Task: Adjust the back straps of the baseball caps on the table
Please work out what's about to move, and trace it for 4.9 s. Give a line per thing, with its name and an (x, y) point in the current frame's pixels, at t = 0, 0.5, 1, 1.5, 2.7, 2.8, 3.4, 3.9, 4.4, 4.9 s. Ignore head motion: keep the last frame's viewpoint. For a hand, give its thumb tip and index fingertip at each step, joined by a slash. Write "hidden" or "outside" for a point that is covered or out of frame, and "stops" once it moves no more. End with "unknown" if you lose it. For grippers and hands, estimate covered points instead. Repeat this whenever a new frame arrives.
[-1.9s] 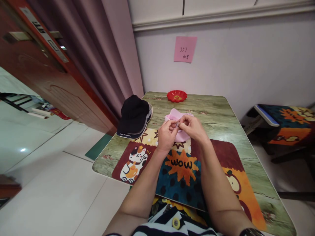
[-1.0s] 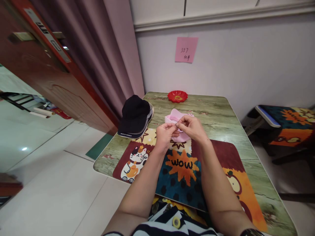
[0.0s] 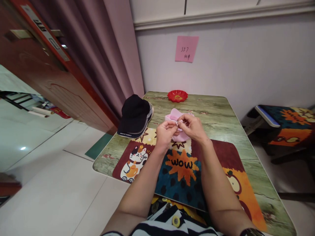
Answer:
left hand: (181, 125)/(177, 125) (178, 127)/(181, 126) (177, 127)/(179, 121) (178, 126)/(175, 122) (178, 127)/(179, 123) (178, 127)/(179, 123) (179, 129)/(181, 124) (180, 129)/(184, 125) (180, 131)/(182, 127) (179, 131)/(179, 127)
right hand: (179, 123)/(179, 124) (179, 122)/(181, 125) (180, 117)/(182, 120) (182, 116)/(182, 119) (179, 124)/(180, 126) (179, 123)/(180, 126) (180, 127)/(181, 129) (180, 128)/(182, 131) (179, 130)/(181, 132) (178, 131)/(179, 133)

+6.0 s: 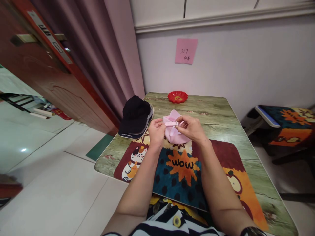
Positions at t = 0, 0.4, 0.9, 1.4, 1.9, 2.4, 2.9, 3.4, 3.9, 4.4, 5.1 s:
pink baseball cap: (177, 128) (177, 128) (177, 128) (177, 128) (176, 128) (176, 128) (176, 128) (177, 128) (177, 126) (177, 123) (175, 122)
left hand: (166, 125)/(162, 121) (172, 126)/(174, 125) (175, 128)/(172, 131) (173, 127)/(169, 127) (175, 125)/(172, 126) (175, 125)/(171, 128) (173, 124)/(169, 126) (174, 125)/(173, 125) (175, 126)/(172, 127) (173, 122)/(173, 125) (174, 121)/(172, 125)
right hand: (178, 127)/(176, 123) (177, 129)/(174, 124) (182, 126)/(185, 132) (173, 129)/(170, 124) (174, 127)/(172, 124) (174, 129)/(173, 126) (182, 128)/(181, 124) (181, 128)/(181, 129) (182, 125)/(183, 129) (182, 124)/(183, 128) (172, 122)/(175, 126)

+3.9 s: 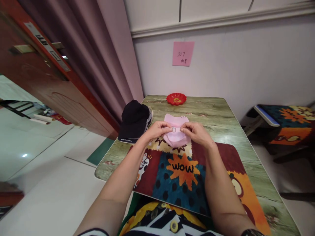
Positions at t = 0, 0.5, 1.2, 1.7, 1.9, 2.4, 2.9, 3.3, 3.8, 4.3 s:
pink baseball cap: (176, 130) (176, 128) (174, 127) (175, 129) (175, 129) (176, 130) (179, 124) (181, 146) (176, 131) (216, 103)
left hand: (174, 130)/(172, 132) (172, 126)/(172, 129) (172, 126)/(171, 129) (161, 132)/(164, 125) (163, 131)/(162, 127) (158, 130)/(162, 123) (162, 117)/(163, 116) (161, 134)/(168, 136) (159, 125)/(164, 124) (172, 140)/(173, 143)
right hand: (181, 130)/(182, 133) (181, 128)/(182, 132) (171, 127)/(174, 130) (185, 133)/(186, 126) (183, 134)/(185, 134) (197, 132)/(193, 126) (194, 119)/(192, 117) (195, 124)/(193, 125) (191, 144)/(192, 140) (226, 121)/(229, 118)

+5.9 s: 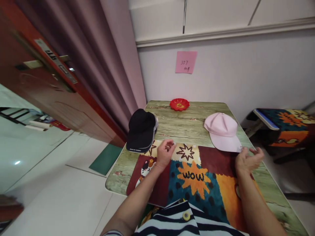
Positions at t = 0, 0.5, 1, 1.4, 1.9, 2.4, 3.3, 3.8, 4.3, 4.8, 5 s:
black baseball cap: (141, 129) (144, 130) (143, 127) (156, 127) (187, 143) (191, 151) (190, 138) (181, 145) (183, 156) stops
left hand: (175, 145)/(173, 142) (141, 118)/(136, 116) (134, 117)/(133, 116) (143, 120)/(142, 116) (159, 137)/(166, 133) (171, 134)/(176, 141) (176, 122)/(173, 122) (173, 141)/(173, 140) (174, 150)/(174, 148) (174, 149)/(178, 148) (177, 149)/(182, 148)
right hand: (244, 149)/(258, 147) (242, 150)/(250, 147) (241, 150)/(248, 147) (214, 141)/(215, 137) (201, 134)/(199, 124) (204, 136)/(199, 127) (206, 124)/(206, 117) (194, 145)/(194, 147) (196, 153)/(195, 153) (192, 154)/(193, 149) (187, 151)/(189, 145)

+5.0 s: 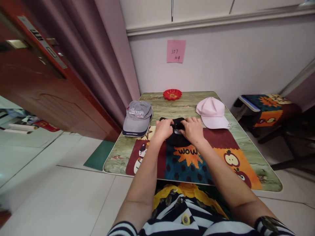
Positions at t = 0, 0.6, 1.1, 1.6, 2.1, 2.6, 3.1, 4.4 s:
left hand: (170, 127)/(175, 126) (169, 130)/(171, 127) (173, 127)/(174, 128) (176, 129)/(178, 127) (178, 129)/(178, 124) (176, 127)/(173, 122) (177, 130)/(174, 125) (177, 130)/(175, 123)
right hand: (180, 128)/(182, 124) (179, 128)/(180, 128) (183, 123)/(181, 125) (180, 126)/(181, 130) (179, 125)/(180, 129) (188, 121)/(184, 122) (181, 124)/(181, 129) (180, 125)/(183, 132)

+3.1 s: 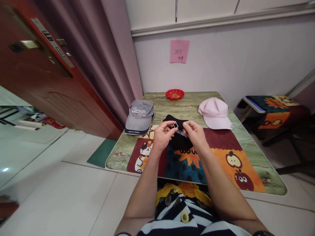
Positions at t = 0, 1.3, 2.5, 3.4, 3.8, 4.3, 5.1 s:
left hand: (178, 129)/(175, 123) (178, 128)/(177, 122) (179, 129)/(178, 124) (173, 125)/(174, 123) (160, 122)/(161, 121) (174, 125)/(170, 126) (168, 125)/(166, 127)
right hand: (183, 122)/(183, 128) (181, 124)/(184, 130) (180, 124)/(179, 129) (177, 127)/(177, 123) (187, 130)/(188, 127) (173, 129)/(171, 124) (176, 128)/(175, 121)

